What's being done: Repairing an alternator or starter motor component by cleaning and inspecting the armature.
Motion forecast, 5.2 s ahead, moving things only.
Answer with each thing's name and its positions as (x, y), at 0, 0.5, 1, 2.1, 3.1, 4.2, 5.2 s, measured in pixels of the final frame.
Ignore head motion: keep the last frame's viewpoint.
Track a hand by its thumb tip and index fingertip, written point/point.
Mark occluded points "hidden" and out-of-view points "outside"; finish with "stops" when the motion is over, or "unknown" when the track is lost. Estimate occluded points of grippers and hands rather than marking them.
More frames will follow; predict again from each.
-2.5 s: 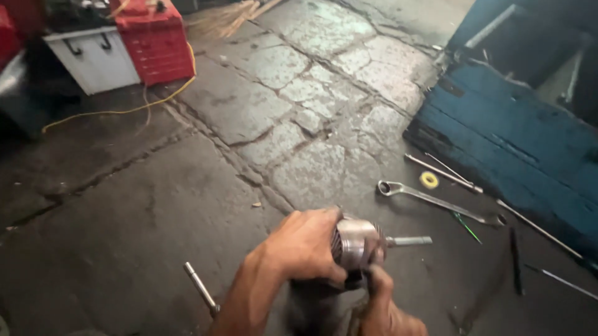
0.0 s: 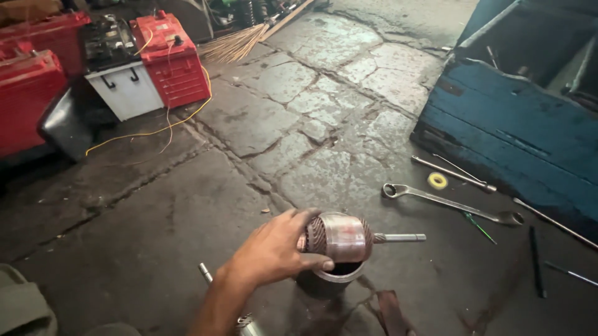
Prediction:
copper-tinted armature: (340, 238) (318, 259) stops
strip of brown sandpaper: hidden (362, 297) outside hidden outside outside outside
left hand: (327, 271)/(319, 210) (356, 286)/(355, 271) (357, 335)/(357, 321) outside outside outside outside

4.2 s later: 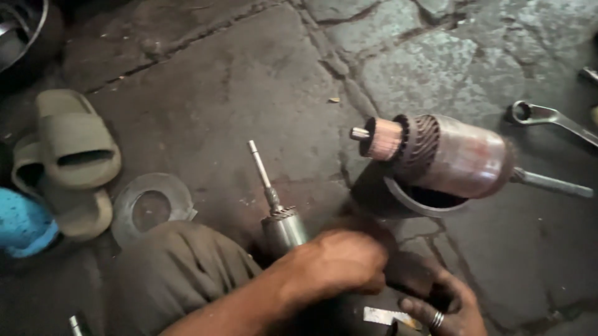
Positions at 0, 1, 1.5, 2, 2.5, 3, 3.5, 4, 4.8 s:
copper-tinted armature: (458, 159) (458, 159) (458, 159) (461, 163) (465, 165) (469, 167) (462, 164) (458, 160) (464, 153)
strip of brown sandpaper: (406, 273) (444, 266) (520, 203) (514, 179) (527, 179) (557, 182) (520, 185) (516, 184) (532, 165)
left hand: (391, 278)/(384, 260) (418, 279)/(414, 262) (439, 195)/(452, 78) (448, 210)/(459, 121) (434, 191)/(453, 124) (444, 219)/(455, 128) (440, 207)/(450, 121) (443, 208)/(444, 119) (416, 158)/(445, 109)
right hand: (404, 306)/(405, 266) (437, 272)/(432, 261) (491, 201)/(512, 190) (481, 170)/(496, 158) (485, 173)/(505, 172) (509, 182)/(525, 184) (487, 175)/(495, 166) (480, 174)/(488, 167) (486, 148)/(502, 140)

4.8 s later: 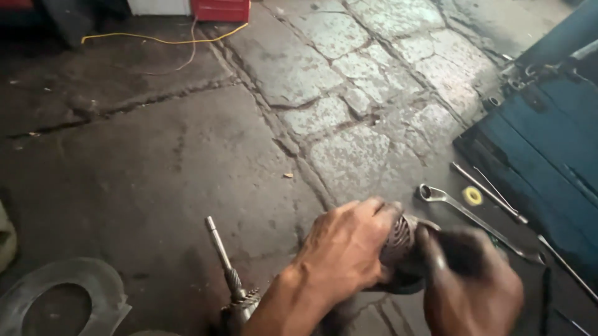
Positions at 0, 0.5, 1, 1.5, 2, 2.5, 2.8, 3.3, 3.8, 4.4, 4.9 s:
copper-tinted armature: (407, 239) (403, 244) (404, 247) (399, 253) (426, 250) (426, 250) (426, 250) (426, 250) (426, 250) (399, 245) (400, 242)
strip of brown sandpaper: (452, 249) (442, 261) (445, 262) (433, 260) (471, 290) (471, 310) (424, 304) (430, 312) (437, 250) (432, 261) (433, 262)
left hand: (375, 243)/(393, 206) (387, 264)/(392, 209) (382, 258)/(394, 211) (389, 276)/(394, 213) (446, 306)/(464, 256) (447, 300)/(459, 275) (429, 325)/(444, 287) (431, 335)/(421, 319) (397, 272)/(397, 204) (369, 256)/(384, 212) (370, 256)/(384, 215)
right hand: (422, 236)/(431, 229) (421, 254)/(433, 246) (428, 249)/(425, 245) (415, 247)/(426, 240) unknown

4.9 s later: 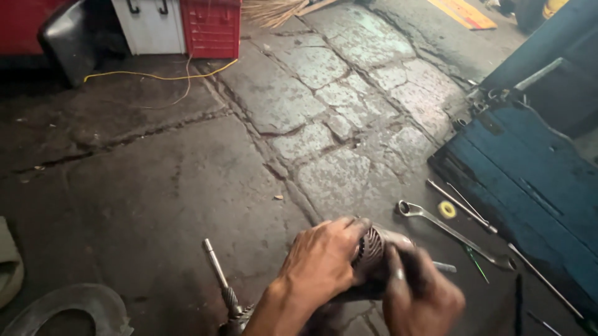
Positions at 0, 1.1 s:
right hand: (393, 247)/(396, 236) (393, 260)/(397, 246)

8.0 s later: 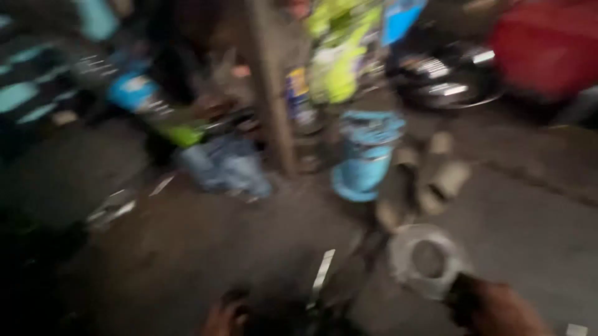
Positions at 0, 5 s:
silver-grey armature: (310, 313) outside
left hand: (238, 306)/(240, 294) outside

